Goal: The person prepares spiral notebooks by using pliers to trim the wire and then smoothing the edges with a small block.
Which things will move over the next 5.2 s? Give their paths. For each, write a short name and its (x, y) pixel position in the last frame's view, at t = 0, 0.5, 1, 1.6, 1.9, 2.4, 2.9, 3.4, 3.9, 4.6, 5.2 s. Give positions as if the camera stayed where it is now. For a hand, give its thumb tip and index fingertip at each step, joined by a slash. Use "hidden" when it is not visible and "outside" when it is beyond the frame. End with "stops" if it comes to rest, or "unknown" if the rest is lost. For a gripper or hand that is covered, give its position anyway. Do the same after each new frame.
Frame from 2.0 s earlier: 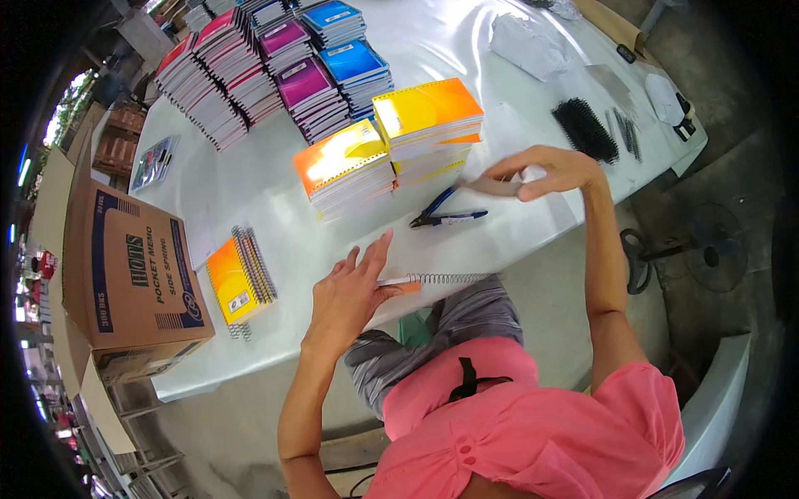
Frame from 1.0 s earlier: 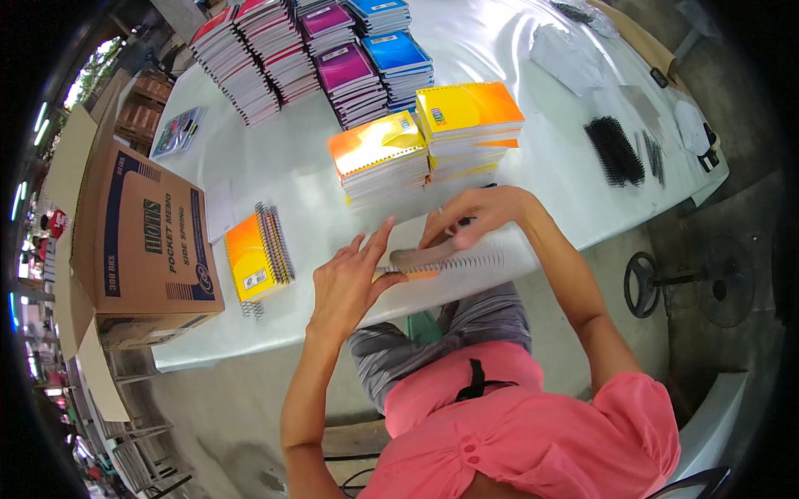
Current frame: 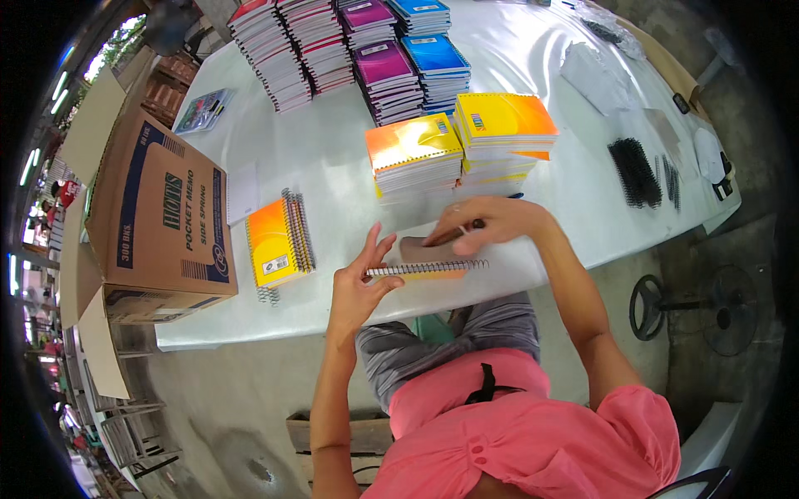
small brown block: (432, 249) (590, 194) stops
blue-handled pliers: (509, 197) (509, 197) (431, 276) (418, 284) (469, 221) (489, 221) stops
yellow-orange notebook: (416, 272) (409, 249) (391, 230) (371, 230) (263, 216) (276, 235) (275, 239) stops
yellow-orange notebook: (413, 141) (413, 141) (413, 141) (413, 141) (413, 141) (413, 141) (413, 141) (409, 145) (387, 180) (446, 255) (440, 258)
black spiral wire: (427, 267) (405, 233) (396, 226) (389, 227) (278, 208) (274, 228) (297, 229) (290, 232) stops
left hand: (404, 280)/(370, 220) (387, 257)/(380, 225) (393, 259)/(377, 219) (376, 262)/(367, 221) (281, 247)/(260, 211) (251, 235)/(244, 203) (267, 242)/(256, 218) (276, 229)/(255, 197) (437, 233)/(401, 192) (455, 266)/(440, 210) (447, 264)/(442, 229)
right hand: (452, 256)/(430, 243) (532, 223)/(534, 195) (428, 291)/(421, 257) (422, 280)/(420, 299) (465, 230)/(470, 218) (315, 249)/(299, 209) (349, 288)/(337, 271) (429, 176)/(418, 158) (405, 215)/(414, 193) (435, 272)/(434, 251) (602, 161)/(611, 158)

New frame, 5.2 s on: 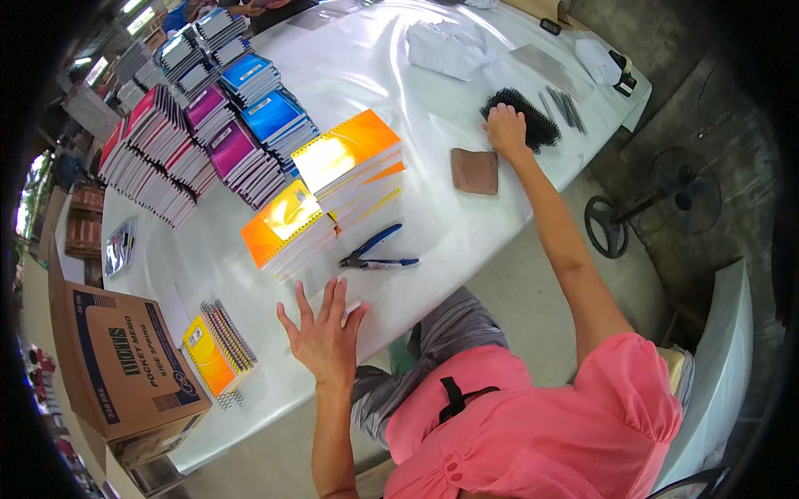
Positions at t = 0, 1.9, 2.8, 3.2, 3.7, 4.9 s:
small brown block: (474, 171) (474, 171) (363, 294) (346, 293) (325, 298) (442, 202)
yellow-orange notebook: (350, 309) (339, 309) (334, 325) (328, 327) (326, 321) (322, 321)
black spiral wire: hidden (360, 297) (397, 299) (389, 301) (356, 298) (337, 309)
left hand: (362, 308)/(340, 281) (364, 306)/(351, 278) (355, 333)/(318, 278) (350, 328)/(311, 279) (335, 326)/(276, 279) (318, 331)/(313, 301)
right hand: (486, 125)/(493, 118) (375, 296)/(370, 287) (378, 289)/(346, 297) (362, 296)/(336, 293) (343, 284)/(313, 296) (455, 218)/(441, 192)

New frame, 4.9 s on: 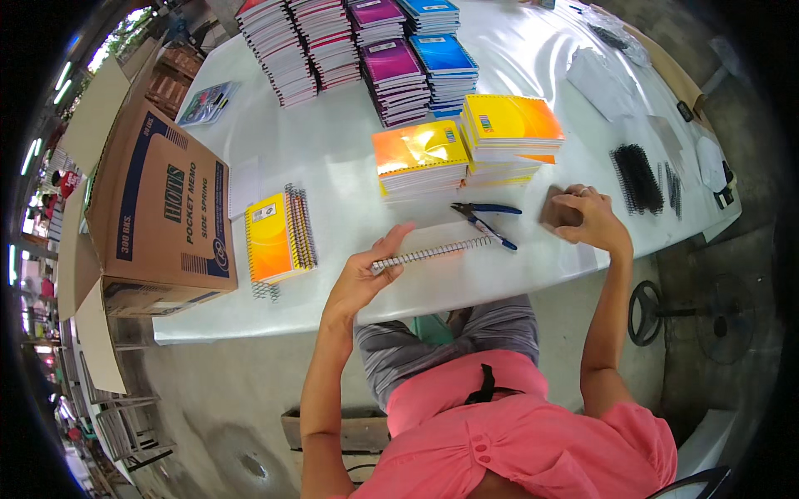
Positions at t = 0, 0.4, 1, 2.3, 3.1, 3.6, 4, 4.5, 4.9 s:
blue-handled pliers: (481, 217) (481, 212) (425, 275) (477, 216) stops
yellow-orange notebook: (418, 256) (399, 230) (397, 227) (277, 229) (268, 237) stops
yellow-orange notebook: (419, 146) (419, 146) (419, 146) (419, 146) (414, 145) (434, 237) (412, 264) (443, 260) (452, 265)
black spiral wire: (432, 252) (396, 224) (402, 219) (297, 210) (293, 220) (290, 226) stops
left hand: (405, 263)/(405, 234) (391, 257)/(374, 221) (397, 251)/(380, 215) (268, 228)/(256, 215) (329, 226)/(287, 190) (431, 280)/(439, 229) (405, 281)/(374, 218) (447, 262)/(451, 225) (455, 270)/(463, 238)
right hand: (561, 229)/(559, 200) (473, 235)/(470, 206) (429, 290)/(418, 267) (293, 260)/(281, 243) (425, 172)/(415, 147) (452, 233)/(439, 244) (433, 269)/(430, 257) (515, 221)/(510, 191) (609, 163)/(612, 162)

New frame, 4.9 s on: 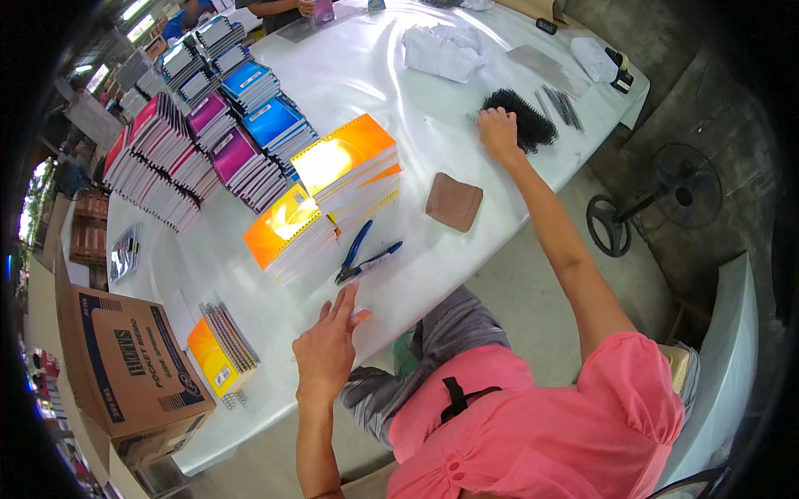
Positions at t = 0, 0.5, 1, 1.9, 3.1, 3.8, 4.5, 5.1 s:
small brown block: (453, 202) (453, 202) (453, 202) (451, 209) (341, 301) (324, 296) (311, 300) (393, 247)
yellow-orange notebook: (356, 314) (354, 313) (353, 316) (335, 339) (331, 327) (327, 320) (332, 315) (332, 313)
black spiral wire: hidden (391, 273) (387, 282) (411, 303) (373, 300) (353, 296) (337, 306) (335, 300)
left hand: (360, 318)/(354, 286) (348, 315)/(339, 277) (351, 310)/(340, 271) (384, 338)/(377, 291) (351, 326)/(302, 269) (334, 327)/(285, 280) (323, 325)/(258, 293) (318, 331)/(306, 301)
right hand: (479, 123)/(482, 119) (375, 290)/(360, 281) (373, 292)/(363, 283) (487, 223)/(435, 201) (367, 303)/(342, 295) (351, 301)/(324, 290) (328, 307)/(307, 299) (418, 263)/(389, 238)

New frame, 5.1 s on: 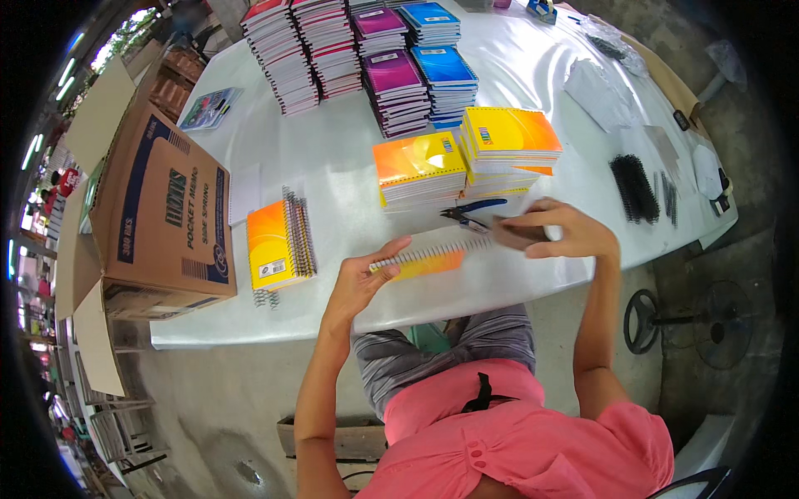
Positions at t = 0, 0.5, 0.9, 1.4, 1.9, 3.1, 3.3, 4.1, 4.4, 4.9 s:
small brown block: (517, 233) (568, 213) stops
blue-handled pliers: (469, 215) (470, 220) (445, 277) (432, 295) (453, 233) (461, 224) stops
yellow-orange notebook: (421, 262) (390, 240) (390, 236) (392, 240) (259, 213) (271, 240) stops
yellow-orange notebook: (418, 157) (418, 157) (418, 157) (418, 157) (418, 157) (418, 157) (411, 157) (394, 199) (419, 266) (443, 266)
black spiral wire: (432, 252) (388, 232) (390, 231) (397, 235) (271, 206) (295, 233) (290, 234) stops
left hand: (401, 272)/(401, 239) (392, 266)/(370, 232) (389, 263)/(373, 231) (384, 269)/(375, 231) (272, 242)/(247, 208) (262, 251)/(244, 232) (257, 250)/(239, 228) (407, 253)/(387, 206) (402, 283)/(398, 245) (442, 271)/(432, 221)
right hand: (528, 259)/(510, 225) (466, 241)/(464, 214) (446, 288)/(437, 258) (431, 296)/(409, 275) (459, 248)/(449, 226) (409, 235)/(384, 220) (434, 196)/(418, 168) (411, 219)/(412, 184) (438, 274)/(432, 254) (431, 283)/(430, 267)

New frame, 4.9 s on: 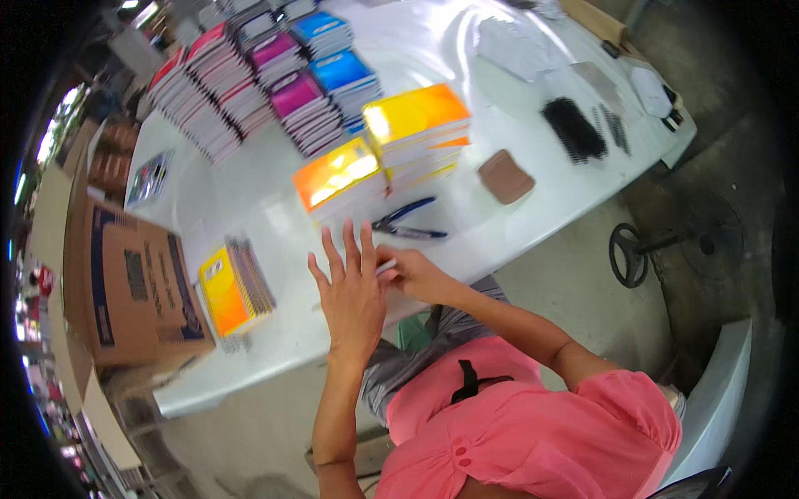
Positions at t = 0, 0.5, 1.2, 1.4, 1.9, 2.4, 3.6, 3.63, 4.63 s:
small brown block: (506, 176) (506, 176) (506, 176) (506, 176) (506, 176) (506, 176) (401, 245) (408, 241) (383, 250)
yellow-orange notebook: (383, 268) (380, 273) (380, 271) (379, 269) (379, 269) (373, 272) (370, 283) (370, 282) (367, 277)
black spiral wire: hidden hidden hidden (413, 238) (406, 246) (416, 246) (429, 258) (425, 256) (413, 254)
left hand: (385, 273)/(358, 229) (371, 271)/(366, 234) (381, 266)/(366, 229) (381, 268)/(367, 231) (387, 267)/(373, 227) (389, 270)/(382, 228) (375, 289)/(349, 231) (376, 288)/(349, 231) (371, 285)/(341, 226)
right hand: (382, 286)/(375, 271) (554, 116)/(565, 107) (462, 197)/(455, 185) (401, 255)/(393, 243) (400, 252)/(390, 251) (399, 261)/(397, 247) (419, 243)/(394, 245) (417, 242)/(393, 244) (406, 237)/(384, 237)

